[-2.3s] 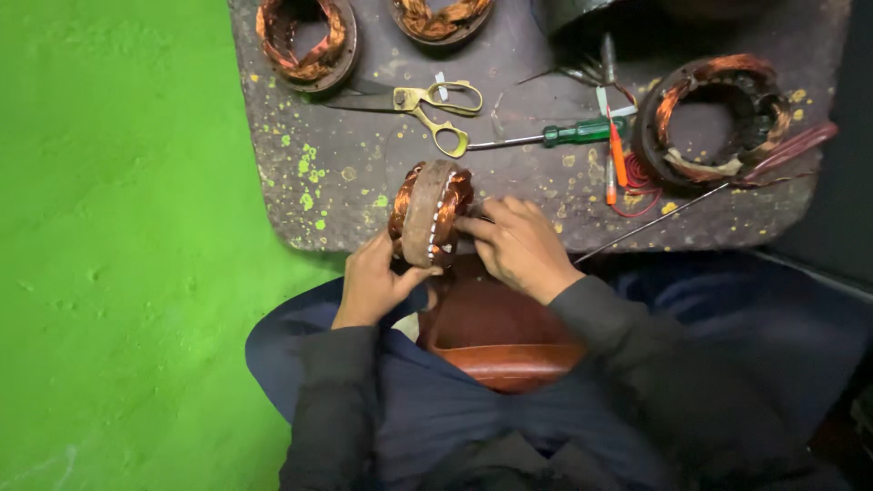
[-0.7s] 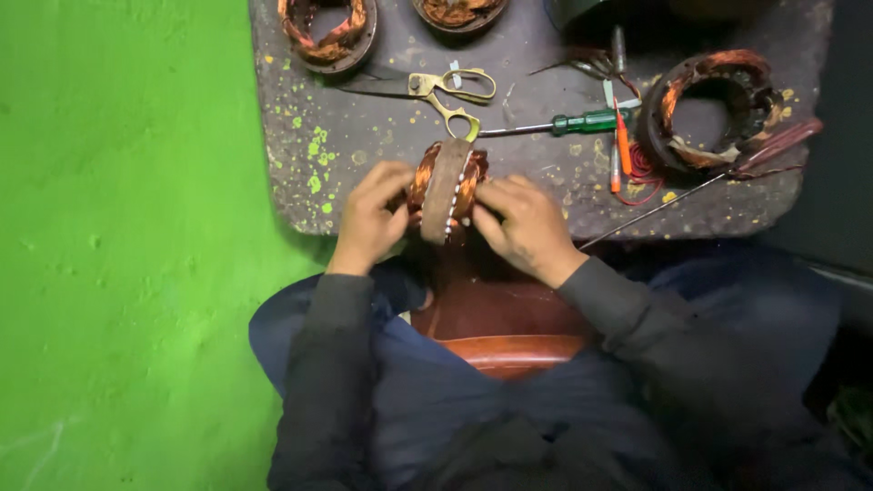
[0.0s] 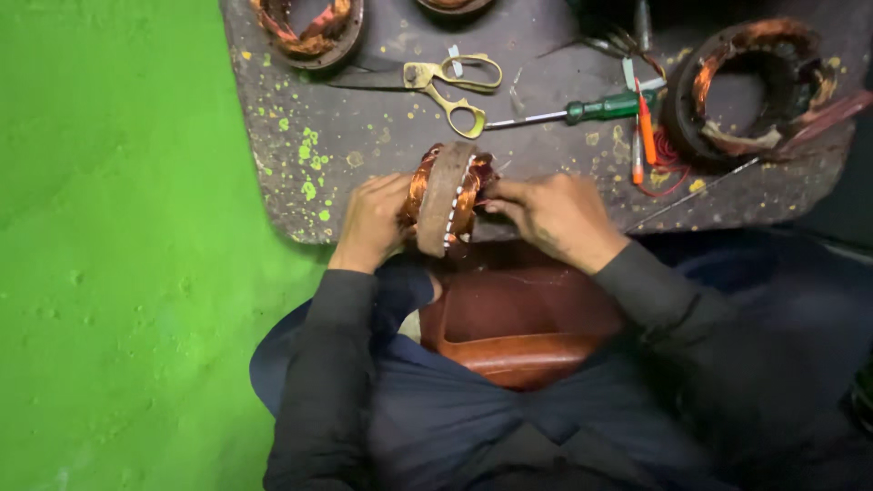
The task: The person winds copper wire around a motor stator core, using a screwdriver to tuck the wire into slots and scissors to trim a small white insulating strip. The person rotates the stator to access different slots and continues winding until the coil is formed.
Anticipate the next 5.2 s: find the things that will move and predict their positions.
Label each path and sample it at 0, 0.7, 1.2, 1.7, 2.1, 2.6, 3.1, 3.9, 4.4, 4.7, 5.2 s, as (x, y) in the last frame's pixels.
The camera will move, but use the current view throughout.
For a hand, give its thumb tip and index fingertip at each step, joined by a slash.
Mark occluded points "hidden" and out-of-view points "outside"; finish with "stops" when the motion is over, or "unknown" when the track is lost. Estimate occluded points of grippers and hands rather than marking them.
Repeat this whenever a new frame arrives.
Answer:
small copper-wound stator with white slot insulation: (447, 199) (423, 202) (430, 202) (421, 192) (413, 192) (423, 192) (435, 203) (440, 195) (439, 193) (433, 194) (418, 197)
left hand: (415, 225)/(421, 181) (405, 200)/(407, 183) (416, 201)/(419, 178) (409, 194)/(409, 172) (409, 200)/(403, 166) (401, 192)/(402, 171) (426, 215)/(427, 186) (429, 205)/(424, 184) (402, 197)/(397, 183) (427, 213)/(423, 185) (393, 199)/(394, 183)
right hand: (492, 208)/(490, 194) (468, 217)/(466, 206) (471, 246)/(452, 225) (483, 233)/(455, 200) (488, 225)/(461, 188) (485, 224)/(462, 200) (471, 215)/(479, 194) (495, 188)/(487, 168) (502, 205)/(501, 196) (475, 242)/(471, 234) (474, 232)/(450, 195)

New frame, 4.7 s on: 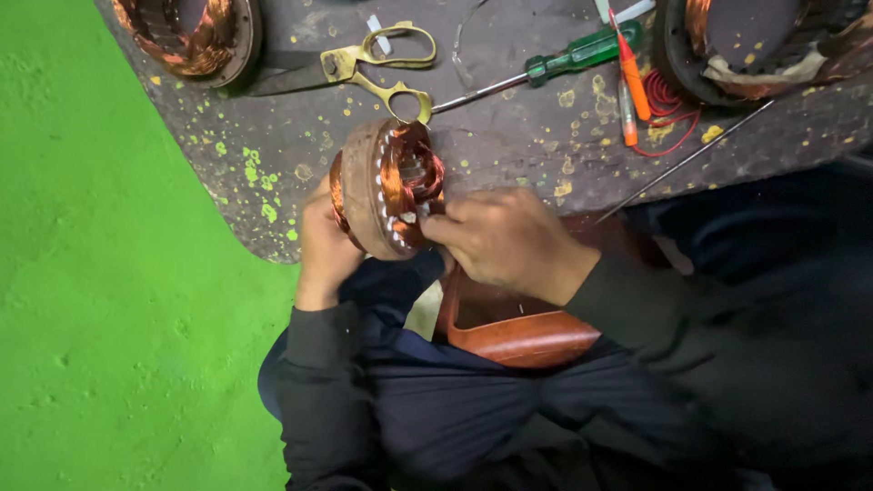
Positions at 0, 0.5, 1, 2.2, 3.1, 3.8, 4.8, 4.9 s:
small copper-wound stator with white slot insulation: (387, 190) (379, 191) (359, 188) (384, 199) (391, 194) (388, 200) stops
left hand: (390, 209)/(379, 178) (359, 192)/(356, 174) (375, 199)/(349, 152) (395, 214)/(383, 185) (414, 273)/(373, 248) (424, 262)/(389, 225) (431, 267)/(410, 232) (426, 270)/(405, 232)
right hand: (441, 240)/(435, 233) (441, 226)/(404, 191) (445, 205)/(408, 166) (448, 200)/(437, 188) (456, 199)/(441, 187) (464, 200)/(436, 186) (443, 210)/(437, 193) (446, 210)/(440, 194)

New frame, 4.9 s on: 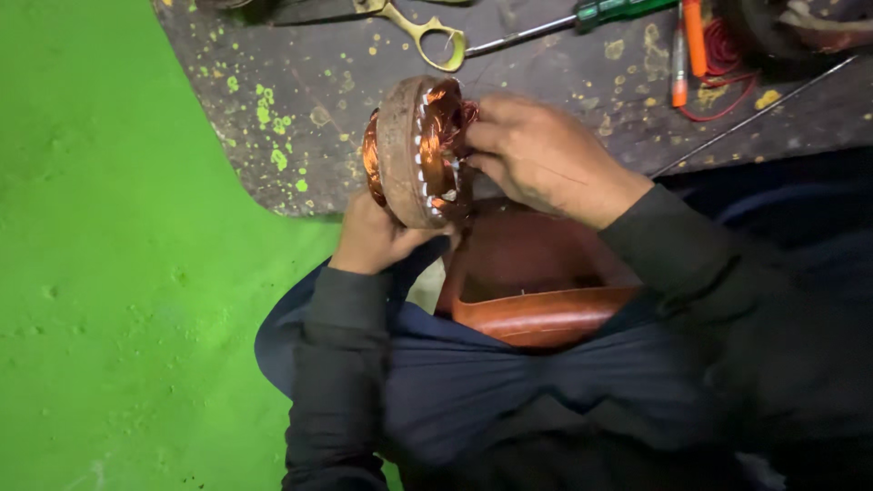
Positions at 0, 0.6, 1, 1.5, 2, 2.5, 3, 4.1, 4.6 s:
left hand: (448, 229)/(428, 187) (453, 218)/(415, 176) (393, 177)/(364, 138) (390, 129)/(393, 107) (391, 131)/(394, 118) (418, 144)/(405, 109) (417, 138)/(412, 117) (413, 140)/(408, 117) (412, 139)/(402, 110)
right hand: (479, 162)/(475, 144) (473, 157)/(476, 138) (474, 155)/(481, 144) (489, 159)/(484, 145) (480, 150)/(478, 141) (476, 138)/(484, 106) (493, 135)/(488, 116) (479, 137)/(489, 136) (478, 138)/(489, 129)

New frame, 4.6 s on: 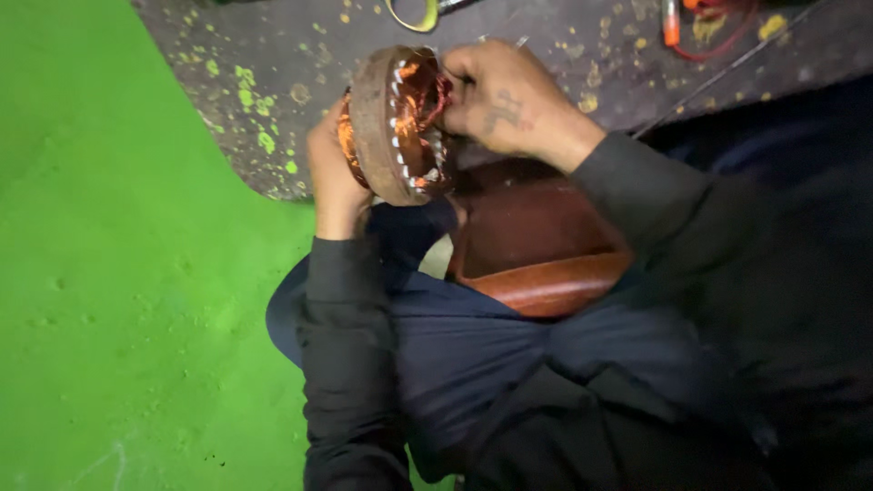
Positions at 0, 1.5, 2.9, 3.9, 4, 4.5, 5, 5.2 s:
small copper-wound stator with white slot insulation: (397, 125) (399, 121) (368, 128) (383, 125) (385, 128) (399, 121) (399, 126) (392, 125)
left hand: (389, 125)/(376, 96) (349, 127)/(344, 100) (368, 136)/(359, 119) (353, 124)/(339, 125) (362, 131)/(351, 125) (384, 140)/(379, 137) (388, 140)/(380, 144) (387, 141)/(378, 130)
right hand: (450, 118)/(460, 107) (470, 116)/(482, 92) (423, 142)/(407, 117) (452, 137)/(439, 121) (452, 137)/(443, 120) (450, 120)/(458, 107) (443, 120)/(446, 102) (441, 118)/(447, 108)

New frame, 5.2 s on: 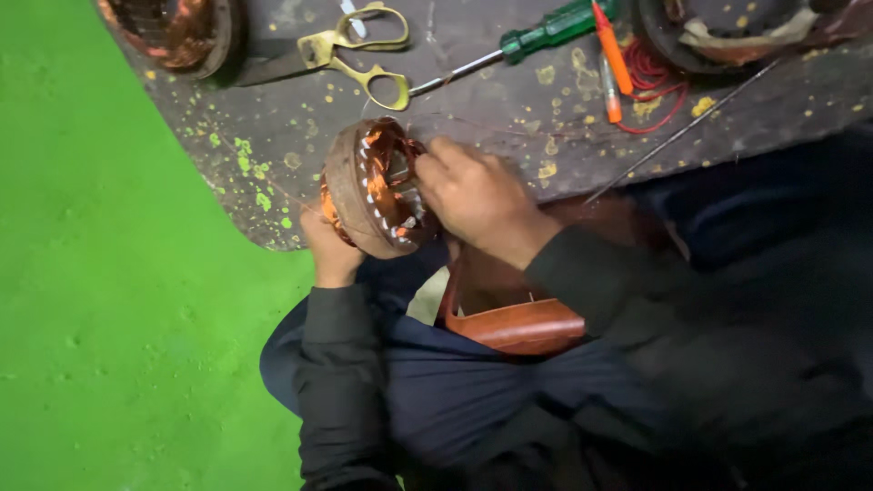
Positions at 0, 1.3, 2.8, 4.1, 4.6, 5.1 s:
small copper-wound stator with white slot insulation: (378, 187) (378, 195) (389, 188) (399, 174) (381, 178) (380, 169)
left hand: (374, 199)/(366, 189) (367, 195)/(360, 185) (381, 172)/(379, 150) (393, 173)/(377, 148) (382, 201)/(368, 188) (382, 198)/(369, 178)
right hand: (421, 182)/(426, 174) (437, 191)/(427, 182) (433, 182)/(445, 163) (441, 171)/(449, 154) (423, 198)/(405, 176) (447, 182)/(414, 159)

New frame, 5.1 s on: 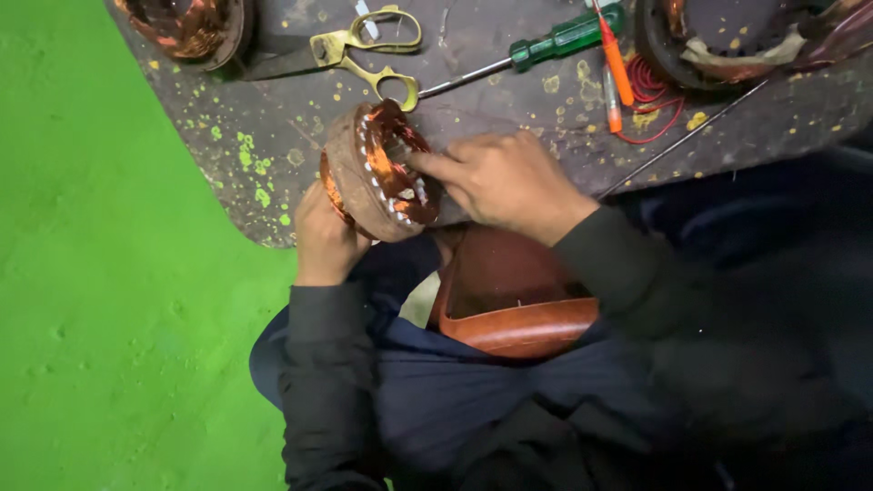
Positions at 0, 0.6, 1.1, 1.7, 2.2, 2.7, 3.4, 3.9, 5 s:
small copper-wound stator with white slot insulation: (381, 170) (389, 197) (384, 190) (382, 186) (377, 185) (380, 186) (383, 183) (379, 181) (386, 192)
left hand: (381, 199)/(369, 179) (379, 206)/(374, 180) (378, 197)/(370, 189) (380, 182)/(372, 155) (380, 184)/(370, 156) (373, 180)/(362, 155) (378, 180)/(364, 162) (373, 157)/(368, 138) (375, 169)/(368, 142)
right hand: (448, 185)/(416, 161) (437, 201)/(444, 186) (425, 193)/(424, 175) (424, 194)/(431, 179) (427, 187)/(421, 169) (433, 198)/(439, 183) (439, 189)/(432, 178) (434, 184)/(425, 169) (420, 179)/(419, 163)

